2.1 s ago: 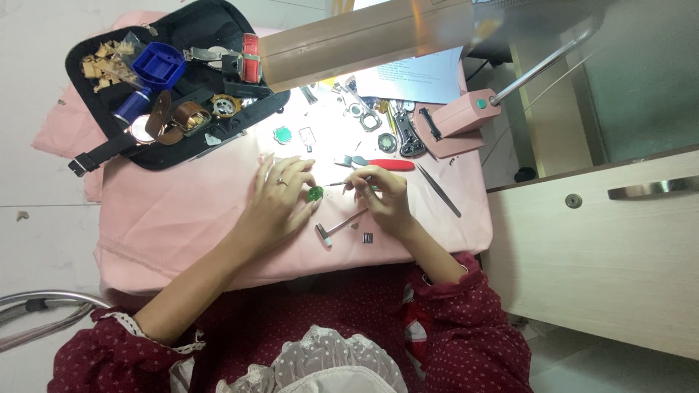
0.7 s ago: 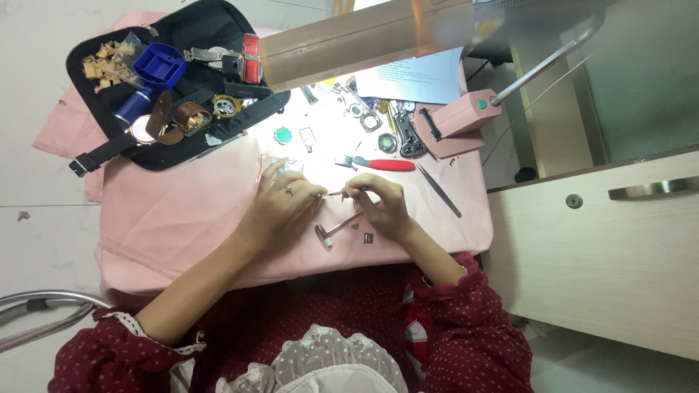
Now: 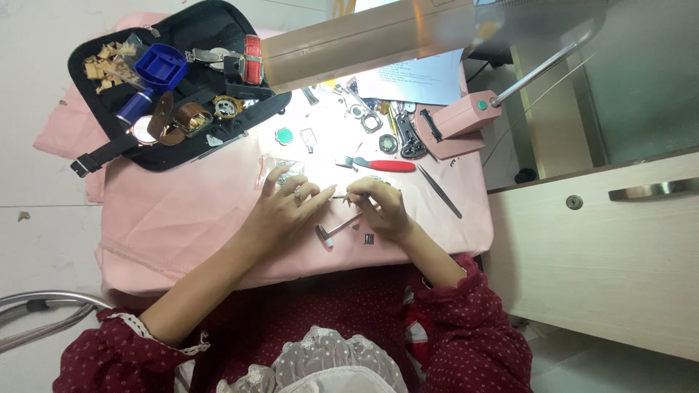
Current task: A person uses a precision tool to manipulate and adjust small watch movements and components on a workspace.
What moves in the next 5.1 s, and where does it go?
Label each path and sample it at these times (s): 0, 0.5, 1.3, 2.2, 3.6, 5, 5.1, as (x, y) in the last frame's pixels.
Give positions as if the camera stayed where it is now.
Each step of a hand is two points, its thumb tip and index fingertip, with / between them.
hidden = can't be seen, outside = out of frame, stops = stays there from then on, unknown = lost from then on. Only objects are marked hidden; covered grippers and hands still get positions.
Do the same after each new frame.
right hand: (347, 191)/(344, 196) (345, 197)/(339, 195) (343, 196)/(338, 196) (336, 193)/(336, 194) (331, 189)/(336, 194) (338, 192)/(336, 196) (337, 192)/(334, 197)

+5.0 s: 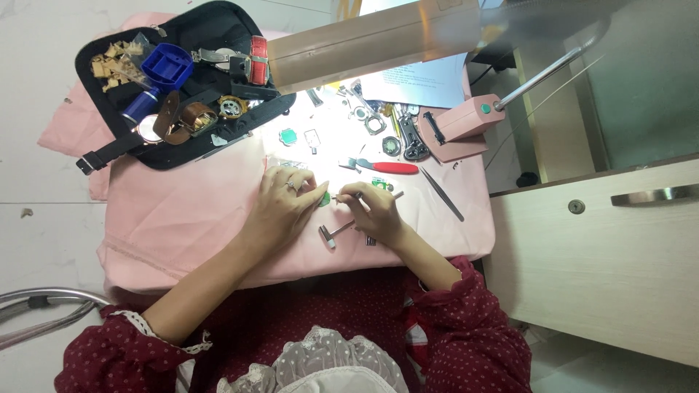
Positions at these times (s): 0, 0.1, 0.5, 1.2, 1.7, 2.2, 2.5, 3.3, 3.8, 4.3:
green circular watch movement: (323, 200) (323, 200) (324, 199) (323, 199) (325, 199) (328, 206) (318, 197) (324, 196) (324, 197) (329, 177)
small precision screwdriver: (348, 196) (348, 196) (347, 197) (343, 197) (343, 182) (345, 185) (352, 184) (349, 197) (351, 197) (353, 187)
left hand: (314, 198)/(325, 188) (314, 198)/(325, 188) (314, 199)/(324, 188) (314, 199)/(324, 189) (319, 202)/(327, 189) (320, 216)/(327, 201) (314, 216)/(319, 195) (324, 237)/(335, 202) (325, 238)/(336, 200) (332, 217)/(338, 184)
right hand: (340, 193)/(339, 198) (340, 193)/(337, 198) (337, 196)/(333, 197) (332, 195)/(332, 197) (338, 176)/(338, 183) (333, 183)/(335, 186) (338, 180)/(340, 178) (342, 194)/(337, 193) (345, 195)/(338, 194) (345, 186)/(337, 180)

